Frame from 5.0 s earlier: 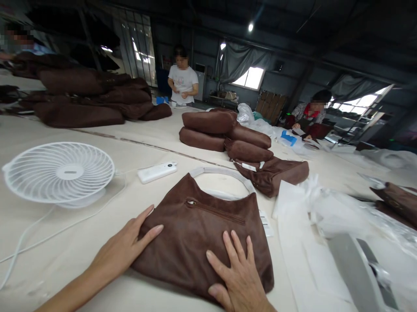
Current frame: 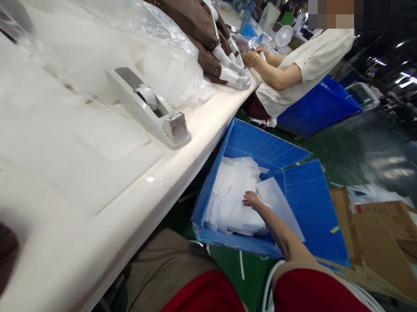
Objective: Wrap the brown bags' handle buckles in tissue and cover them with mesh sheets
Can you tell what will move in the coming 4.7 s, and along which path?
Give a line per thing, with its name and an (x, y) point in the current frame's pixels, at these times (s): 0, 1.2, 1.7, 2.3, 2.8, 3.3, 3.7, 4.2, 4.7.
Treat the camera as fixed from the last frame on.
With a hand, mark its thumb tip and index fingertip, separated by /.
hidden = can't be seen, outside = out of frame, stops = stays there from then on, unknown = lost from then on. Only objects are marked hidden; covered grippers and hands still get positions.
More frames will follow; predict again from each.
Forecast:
brown handbag: (7, 251) (7, 251) (7, 251) (7, 251) outside hidden hidden hidden hidden
long white mesh strip: hidden (233, 192) (234, 194) (112, 263) (75, 261) outside outside outside hidden
right hand: (240, 191)/(241, 192) (235, 182)/(234, 184) (243, 182)/(244, 178) (91, 298)/(34, 278) (38, 278)/(43, 273) unknown

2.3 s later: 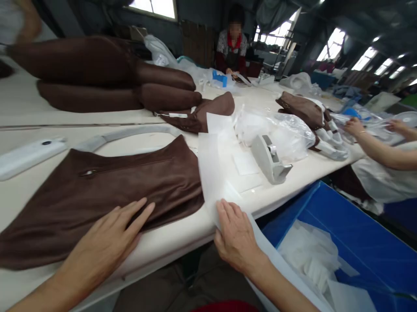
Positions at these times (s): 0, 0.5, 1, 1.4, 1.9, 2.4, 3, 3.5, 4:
brown handbag: (111, 195) (123, 196) (98, 142) (78, 128) (111, 190) stops
long white mesh strip: (238, 221) (232, 204) (215, 201) (190, 208) (233, 228) (209, 221) (210, 213) (181, 232) (213, 215)
left hand: (136, 227)/(154, 207) (132, 225)/(152, 207) (31, 152)/(47, 146) outside/(4, 130) (168, 223)/(172, 201) (201, 215)/(201, 218) (195, 219)/(205, 215) (154, 220)/(173, 215) (190, 229)/(212, 229)
right hand: (223, 231)/(218, 204) (222, 204)/(217, 204) (217, 197)/(210, 190) (184, 194)/(187, 199) (242, 209)/(249, 223) (219, 226)/(211, 242) (215, 230)/(210, 231) unknown

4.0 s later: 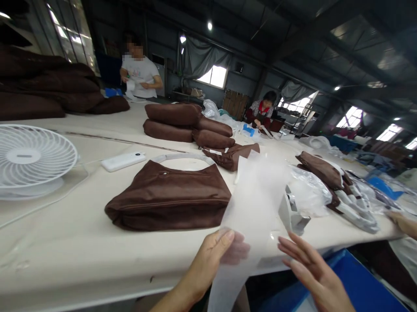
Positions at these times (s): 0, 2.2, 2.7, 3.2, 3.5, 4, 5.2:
brown handbag: (173, 196) (159, 143) (171, 148) (178, 175) (181, 189) (181, 194) (178, 201)
long white mesh strip: (238, 238) (192, 203) (195, 207) (189, 257) stops
left hand: (235, 232)/(244, 243) (145, 134)/(139, 133) (152, 146)/(151, 144) (174, 182)/(186, 173) (181, 207)/(192, 200) (179, 220)/(192, 213) (182, 224)/(191, 218)
right hand: (294, 265)/(291, 239) (193, 191)/(195, 189) (192, 180)/(197, 184) (204, 188)/(204, 189) (213, 251)/(212, 254) (206, 224)/(198, 204) (215, 230)/(204, 224)

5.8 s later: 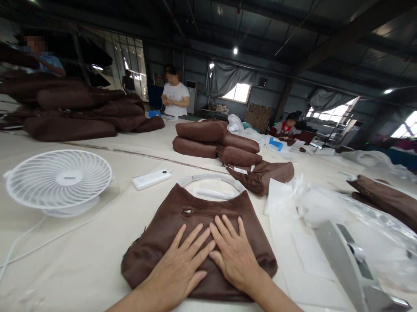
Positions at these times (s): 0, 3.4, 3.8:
left hand: (203, 270)/(216, 245) (214, 253)/(221, 226) (209, 257)/(221, 238)
right hand: (216, 246)/(211, 223) (280, 229)/(276, 227) unknown

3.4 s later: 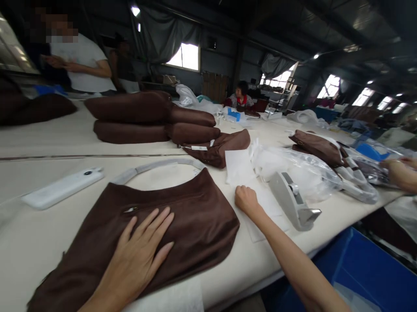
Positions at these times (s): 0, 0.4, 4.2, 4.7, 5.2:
brown handbag: (147, 236) (147, 236) (147, 236) (147, 236) (140, 229)
white tissue sheet: (255, 195) hidden (184, 283) stops
white foam tube: hidden hidden hidden (243, 160) (294, 191)
left hand: (172, 245)/(175, 216) (167, 252)/(176, 228) unknown

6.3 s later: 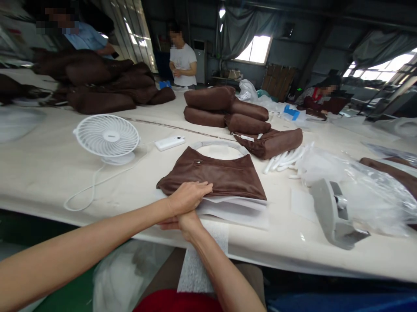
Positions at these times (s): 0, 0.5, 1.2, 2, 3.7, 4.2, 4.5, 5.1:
long white mesh strip: (208, 247) (208, 247) (208, 247) (208, 247) (215, 145) (214, 170) stops
left hand: (199, 196)/(212, 191) (206, 201)/(210, 201) (182, 194)/(195, 188) (206, 207)/(218, 192) (206, 210)/(216, 197) (204, 217)/(217, 195) (206, 216)/(215, 192) (211, 212)/(217, 183)

